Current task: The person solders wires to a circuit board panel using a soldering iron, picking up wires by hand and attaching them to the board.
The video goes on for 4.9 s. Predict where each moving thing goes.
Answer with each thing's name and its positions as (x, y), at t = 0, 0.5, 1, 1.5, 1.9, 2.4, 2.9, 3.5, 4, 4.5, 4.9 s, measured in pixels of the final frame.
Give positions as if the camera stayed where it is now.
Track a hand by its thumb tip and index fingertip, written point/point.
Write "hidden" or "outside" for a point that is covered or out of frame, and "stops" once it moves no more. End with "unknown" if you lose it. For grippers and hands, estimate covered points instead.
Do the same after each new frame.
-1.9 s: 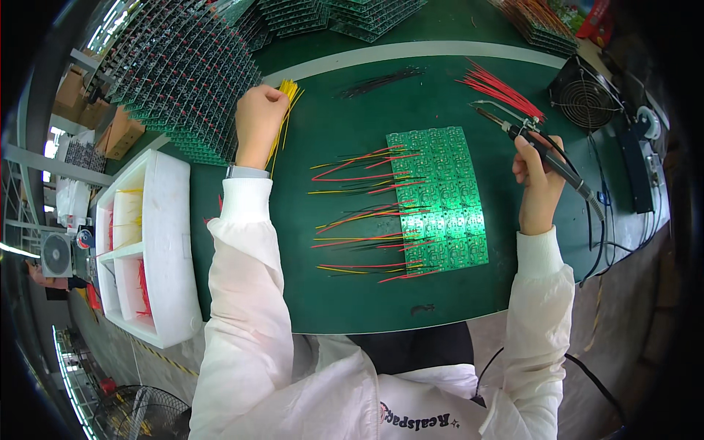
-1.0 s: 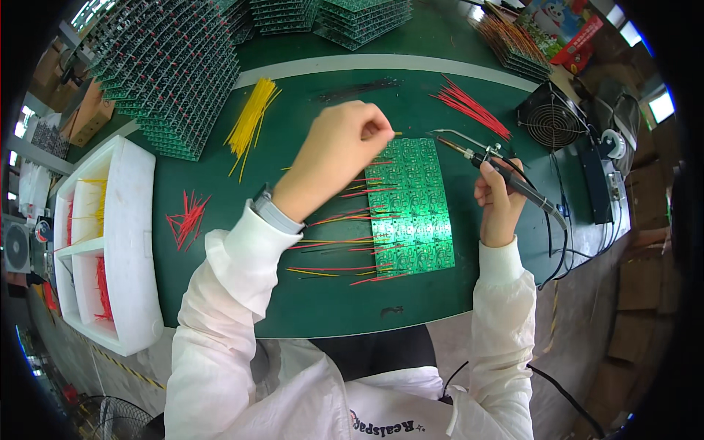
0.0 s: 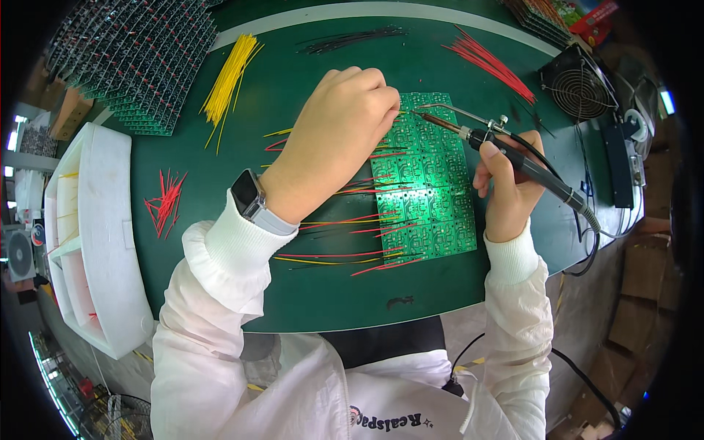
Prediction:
soldering iron with solder feeder: (508, 155) (506, 155) (507, 153) (511, 153) (515, 152) (514, 150) (516, 149) (517, 190) (511, 188) stops
yellow wire: (401, 112) (404, 112) (407, 112) (404, 112) (295, 126) stops
yellow wire: hidden hidden hidden hidden hidden (255, 44) (248, 65) (411, 144) stops
left hand: (393, 114)/(389, 108) (390, 115)/(386, 110) (390, 115)/(388, 111) (391, 114)/(388, 110) (251, 71)/(244, 59) (257, 55)/(253, 54) (274, 17)/(274, 13) (400, 147)/(397, 140) stops
right hand: (479, 141)/(498, 147) (478, 140)/(496, 147) (483, 135)/(495, 145) (487, 137)/(503, 147) (494, 135)/(506, 145) (495, 135)/(507, 145) (499, 135)/(508, 142) (499, 176)/(511, 184) (494, 175)/(506, 185) (487, 173)/(503, 181) (487, 173)/(503, 182)

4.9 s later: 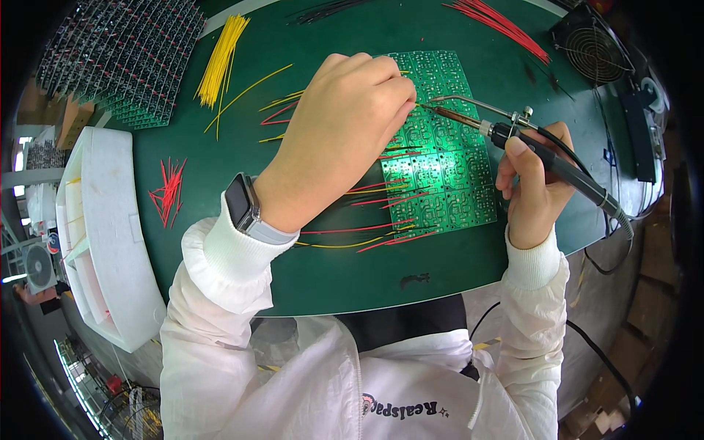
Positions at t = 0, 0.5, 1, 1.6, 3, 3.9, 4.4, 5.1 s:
soldering iron with solder feeder: (532, 150) (548, 147) (551, 145) (554, 185) (542, 195) (538, 195) (535, 196) (559, 182)
yellow wire: (419, 104) (416, 105) (348, 111) stops
yellow wire: (243, 92) (243, 92) (284, 67) (441, 123) (429, 139) stops
left hand: (407, 107)/(402, 100) (407, 108)/(403, 100) (280, 71)/(274, 62) (408, 136)/(404, 126) (401, 147)/(405, 140) (403, 148)/(406, 141) stops
right hand: (505, 134)/(523, 145) (528, 131)/(537, 141) (531, 130)/(537, 136) (541, 169)/(547, 176) (519, 179)/(535, 186) (515, 179)/(530, 186) (511, 186)/(530, 189) (544, 163)/(554, 166)

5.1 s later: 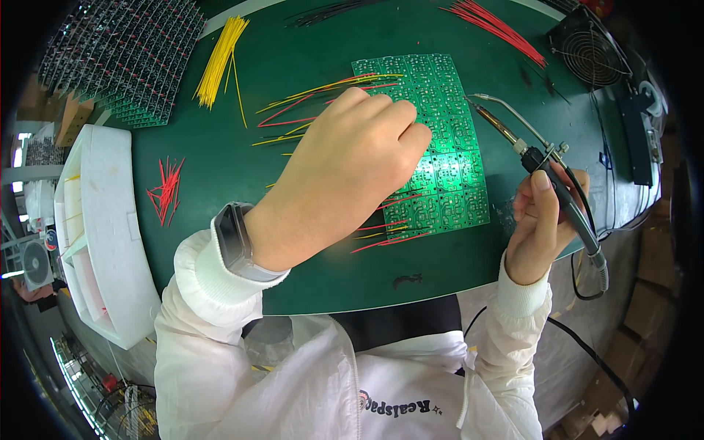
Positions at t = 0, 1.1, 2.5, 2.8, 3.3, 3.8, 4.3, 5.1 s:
soldering iron with solder feeder: (552, 185) (531, 201) (550, 200) (549, 197) (550, 194) (552, 199) (560, 203) (541, 203)
green circuit board panel: (427, 146) (427, 146) (427, 146) (427, 146) (427, 146) (427, 146) (418, 120) (415, 117)
yellow wire: (427, 144) (427, 145) (408, 110) stops
yellow wire: (238, 88) (238, 88) (238, 88) (246, 96) (250, 59) (305, 37) (347, 231) (423, 149)
left hand: (398, 154)/(404, 146) (399, 148)/(405, 140) (242, 56)/(233, 54) (248, 62)/(237, 61) (239, 66)/(234, 64) (286, 53)/(284, 42) (429, 246)/(437, 242) (409, 155)/(416, 145)
right hand: (537, 166)/(547, 169) (502, 188)/(526, 196) (536, 176)/(545, 192) (536, 175)/(542, 189) (533, 174)/(540, 188) (539, 181)/(545, 190) (542, 189)/(550, 193) (518, 188)/(534, 194)

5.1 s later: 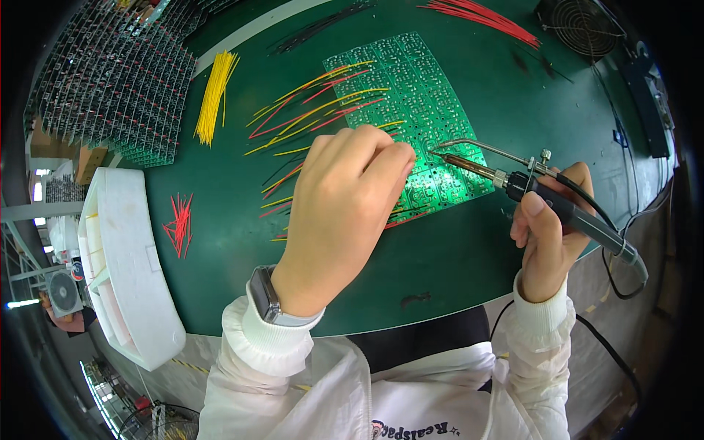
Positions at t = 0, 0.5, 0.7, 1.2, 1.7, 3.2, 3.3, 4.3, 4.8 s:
soldering iron with solder feeder: (551, 200) (549, 202) (548, 202) (548, 202) (554, 201) (555, 201) (555, 202) (547, 246) (544, 244)
yellow wire: (415, 161) (419, 156) (422, 156) (425, 155) (421, 156) (389, 166) stops
yellow wire: hidden hidden hidden hidden hidden (251, 120) (249, 121) (402, 192) (403, 194)
left hand: (402, 169)/(406, 157) (404, 165)/(409, 156) (405, 165)/(410, 156) (408, 164)/(413, 155) (406, 165)/(411, 158) (259, 89)/(250, 85) (259, 89)/(251, 85) (399, 205)/(406, 198) (397, 204)/(407, 197)
right hand: (523, 188)/(543, 191) (525, 189)/(539, 188) (527, 184)/(540, 184) (526, 182)/(543, 184) (536, 187)/(547, 187) (528, 188)/(545, 191) (528, 188)/(545, 192) (520, 240)/(541, 237) (516, 242)/(537, 235)

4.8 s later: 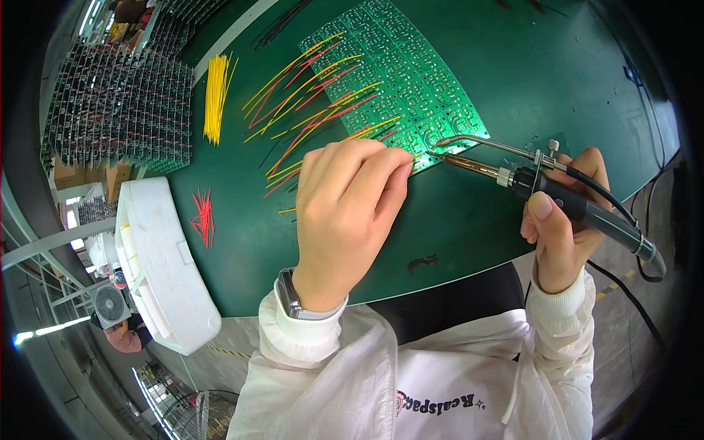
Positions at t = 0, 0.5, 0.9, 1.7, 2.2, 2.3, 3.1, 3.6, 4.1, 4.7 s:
soldering iron with solder feeder: (559, 195) (556, 194) (554, 196) (605, 106) (642, 119) (646, 128) (647, 134) (597, 79) outside (474, 12)
yellow wire: (416, 158) (415, 159) (415, 158) (406, 172) (379, 198) stops
red wire: hidden hidden hidden hidden hidden outside outside (329, 30) (339, 31) (352, 37)
left hand: (394, 166)/(399, 158) (394, 167)/(399, 160) (395, 166)/(403, 159) (396, 168)/(402, 141) outside outside outside (321, 41)/(317, 34) (327, 41)/(332, 32) (338, 46)/(337, 37)
right hand: (524, 194)/(551, 185) (522, 193)/(551, 184) (519, 193)/(552, 186) (589, 88)/(589, 96) (628, 100)/(631, 113) (634, 109)/(636, 122) (634, 117)/(636, 128) (566, 62)/(571, 73) outside (436, 8)/(462, 13)

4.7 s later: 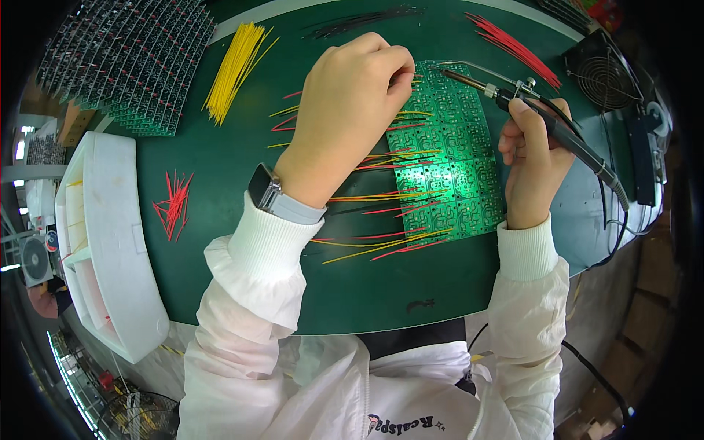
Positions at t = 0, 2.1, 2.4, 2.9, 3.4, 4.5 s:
soldering iron with solder feeder: (536, 117) (531, 119) (549, 116) (599, 197) (584, 217) (577, 169)
red wire: hidden hidden hidden hidden (536, 81) (417, 84)
left hand: (398, 77)/(401, 68) (400, 79)/(398, 77) (398, 77)/(397, 70) (490, 44)/(488, 36) (531, 70)/(532, 66) (403, 95)/(405, 87)
right hand: (511, 98)/(524, 109) (507, 101)/(521, 114) (529, 97)/(539, 111) (595, 175)/(593, 185) (575, 196)/(581, 207) (557, 145)/(567, 161)

